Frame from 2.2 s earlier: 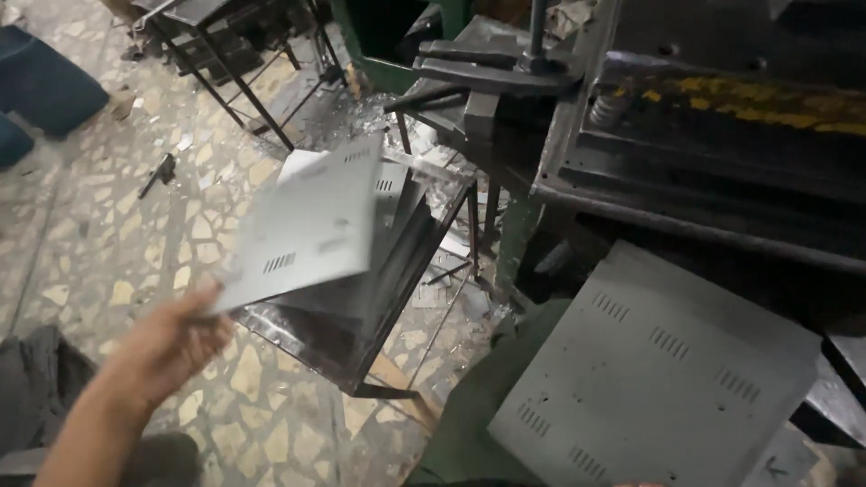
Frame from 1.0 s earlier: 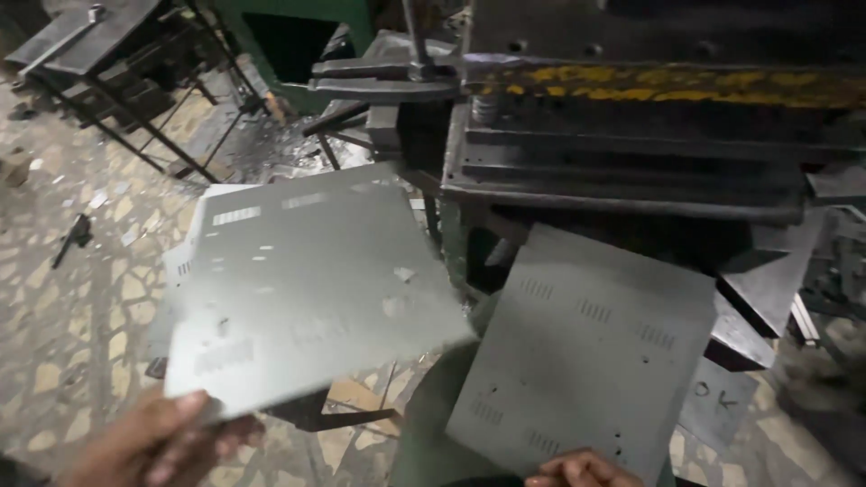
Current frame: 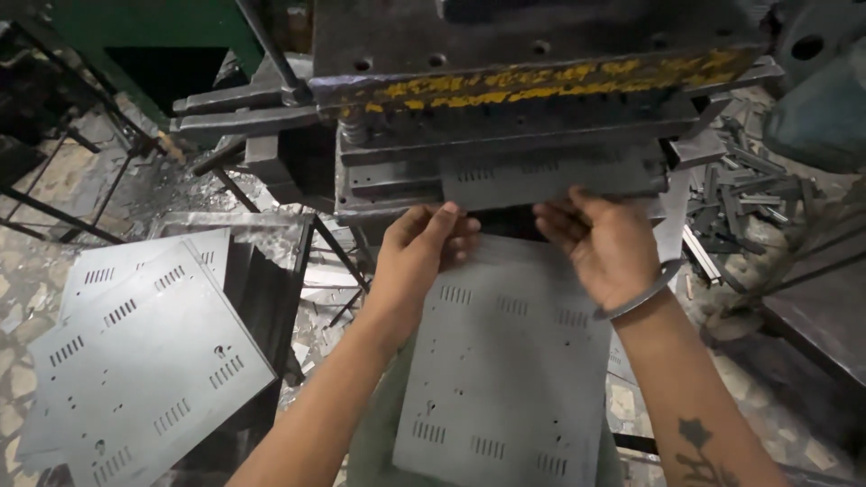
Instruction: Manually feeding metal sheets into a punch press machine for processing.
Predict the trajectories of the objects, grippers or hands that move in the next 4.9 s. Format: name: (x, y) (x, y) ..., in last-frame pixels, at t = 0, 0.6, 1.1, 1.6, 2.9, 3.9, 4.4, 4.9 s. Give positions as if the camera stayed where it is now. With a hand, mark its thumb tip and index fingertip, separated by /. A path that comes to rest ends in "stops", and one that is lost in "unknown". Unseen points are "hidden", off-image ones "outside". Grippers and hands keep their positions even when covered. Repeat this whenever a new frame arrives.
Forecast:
slotted grey metal sheet: (548, 176) (551, 169) (446, 167) (501, 148) (510, 328) (622, 402) (546, 367) (467, 373)
stack of slotted metal sheets: (503, 372) (503, 372) (503, 372) (503, 372) (503, 372) (534, 372) (522, 364) (480, 366)
left hand: (448, 205)/(461, 215) (455, 202)/(468, 214) (375, 214)/(387, 225) (382, 212)/(394, 225) (398, 430)/(408, 419) (483, 275)/(454, 279) (446, 316)/(433, 331) (438, 318)/(438, 346)
right hand: (576, 187)/(576, 193) (611, 184)/(615, 187) (524, 194)/(535, 199) (529, 189)/(537, 200) (556, 416)/(537, 407) (570, 325)/(584, 317) (571, 358)/(551, 362) (564, 346)/(550, 350)

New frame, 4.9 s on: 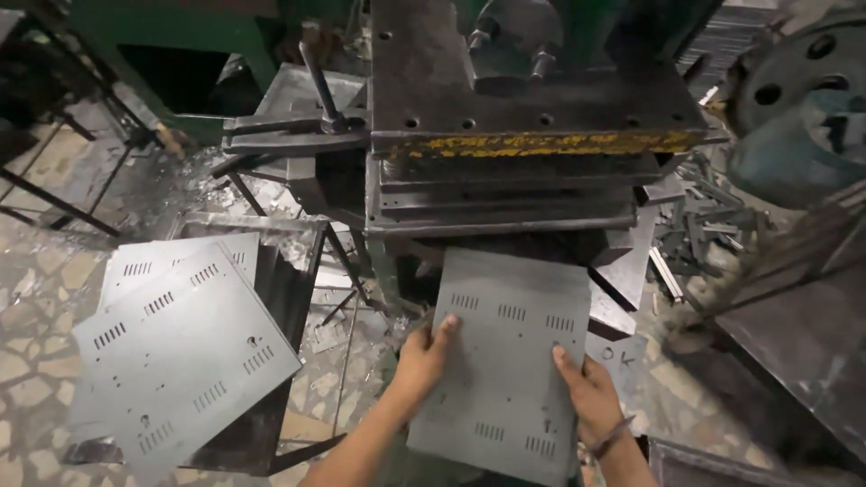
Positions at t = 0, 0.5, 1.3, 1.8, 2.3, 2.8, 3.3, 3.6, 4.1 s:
slotted grey metal sheet: (502, 372) (497, 359) (529, 383) stops
slotted grey metal sheet: (184, 352) (184, 352) (159, 368) (126, 395) (442, 287) (559, 215) (564, 215) (540, 211) (509, 213)
stack of slotted metal sheets: (502, 368) (496, 354) (533, 375) stops
left hand: (450, 323)/(446, 349) (439, 317)/(438, 329) (252, 332)/(218, 315) outside/(49, 477) (344, 329)/(346, 321) (472, 227)/(470, 235) (485, 229)/(483, 227) (454, 227)/(451, 227) (418, 231)/(424, 231)
right hand: (562, 355)/(548, 358) (549, 345)/(538, 338) (594, 346)/(591, 341) (594, 359)/(573, 360) (485, 402)/(468, 378) (563, 214)/(557, 219) (573, 213)/(579, 218) (549, 211)/(555, 219) (515, 221)/(516, 230)

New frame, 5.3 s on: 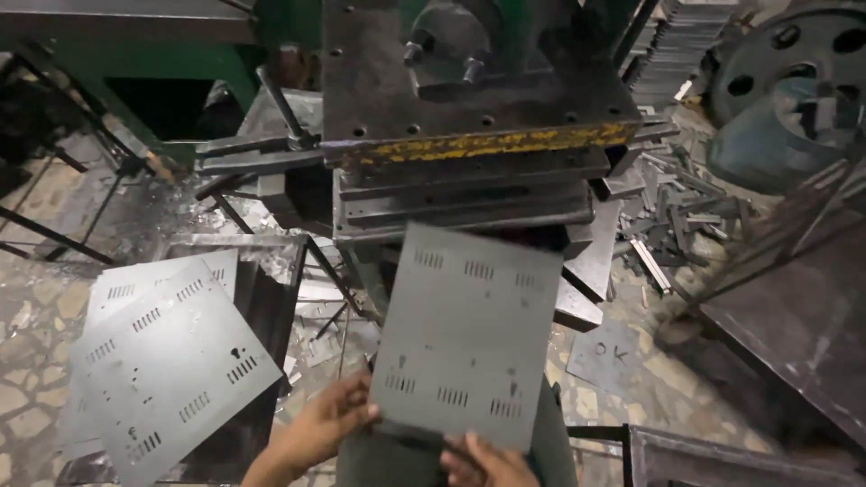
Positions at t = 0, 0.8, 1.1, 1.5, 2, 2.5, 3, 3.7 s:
slotted grey metal sheet: (171, 363) (154, 373) (155, 366) (348, 290) (501, 213) (497, 197) (456, 204) (455, 202)
left hand: (373, 412)/(386, 389) (106, 453)/(70, 458) outside/(120, 483) (269, 383)/(279, 375) (429, 247)/(440, 248) (424, 227)/(436, 233) (380, 232)/(387, 231) (378, 231)/(383, 231)
right hand: (479, 439)/(470, 422) (490, 422)/(469, 427) (475, 430)/(454, 438) (454, 426)/(439, 407) (526, 230)/(524, 242) (545, 211)/(550, 216) (503, 213)/(513, 222) (502, 215)/(511, 230)

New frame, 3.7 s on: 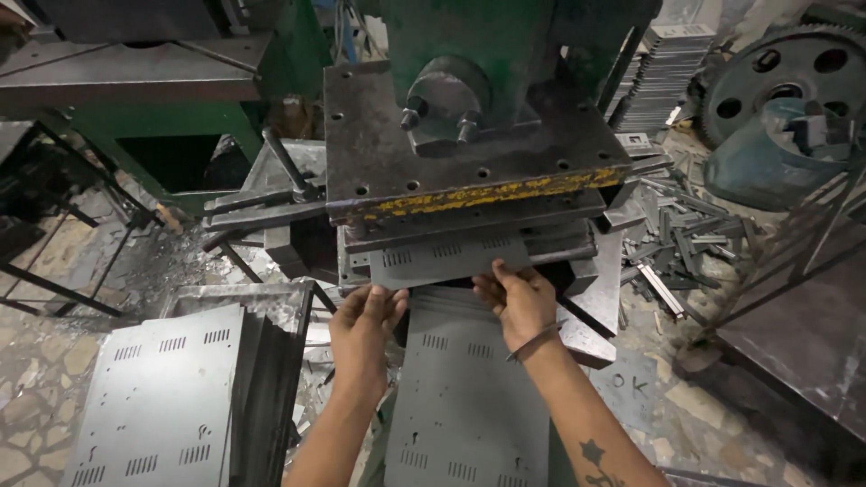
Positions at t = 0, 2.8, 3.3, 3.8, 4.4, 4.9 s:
slotted grey metal sheet: (448, 257) (459, 429) stops
slotted grey metal sheet: (158, 403) (232, 422) (450, 330) (478, 265) (454, 270) (456, 268)
left hand: (374, 288)/(379, 286) outside (381, 373)/(393, 372) (416, 290)/(410, 294) (387, 295)/(386, 294) (390, 292)/(396, 290)
right hand: (498, 261)/(507, 276) (484, 472)/(463, 475) (504, 400)/(502, 406) (509, 267)/(512, 273) (485, 270)/(491, 278) (489, 269)/(490, 276)

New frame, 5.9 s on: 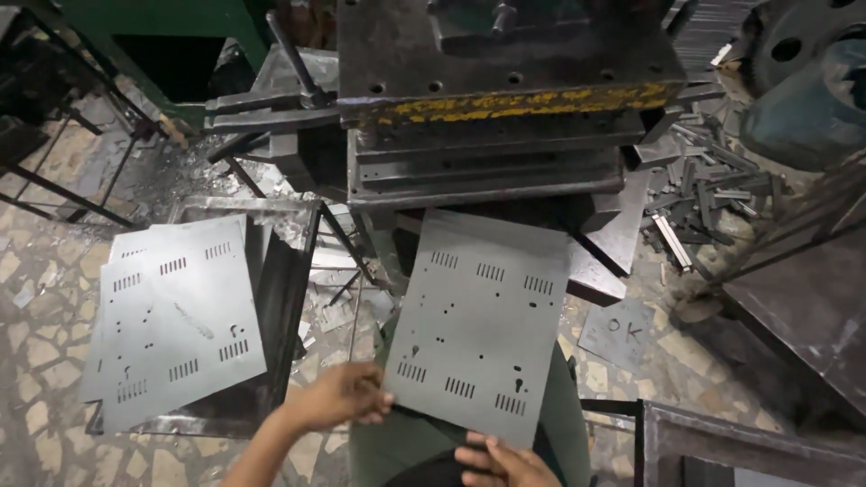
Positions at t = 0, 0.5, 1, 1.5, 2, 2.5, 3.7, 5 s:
slotted grey metal sheet: (179, 319) (171, 320) (165, 326) (342, 223) (500, 192) (507, 167) (479, 173) (464, 359)
left hand: (390, 400)/(385, 399) (139, 364)/(86, 383) (63, 434)/(74, 417) (296, 319)/(301, 303) (429, 216)/(432, 218) (430, 192)/(428, 198) (397, 194)/(400, 196) (205, 256)/(193, 247)
right hand: (498, 441)/(474, 439) (509, 393)/(488, 399) (479, 394)/(455, 397) (472, 347)/(456, 319) (554, 212)/(548, 228) (545, 178)/(548, 182) (513, 184)/(519, 190) (512, 424)/(488, 438)

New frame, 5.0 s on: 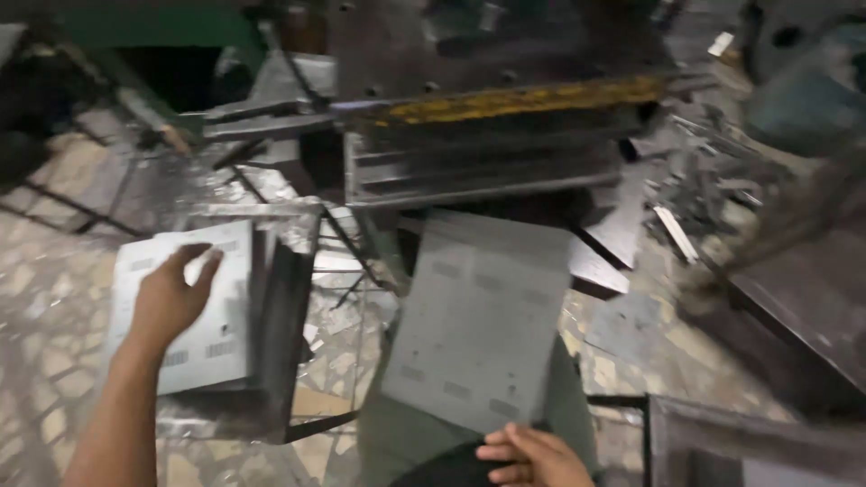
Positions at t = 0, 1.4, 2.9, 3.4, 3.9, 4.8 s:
slotted grey metal sheet: (183, 308) (492, 248) (485, 182) (494, 210) (482, 338) (499, 332)
stack of slotted metal sheets: (476, 327) (476, 327) (476, 327) (476, 327) (476, 327) (501, 324)
left hand: (215, 261)/(205, 253) (413, 293)/(426, 284) (405, 193)/(412, 195) (406, 238)/(407, 225) (378, 355)/(379, 350) (441, 325)/(425, 313)
right hand: (518, 428)/(494, 442) (505, 336)/(500, 317) (507, 178)/(513, 188) (518, 228)/(500, 252) (504, 438)/(481, 452) (560, 274)/(547, 290)

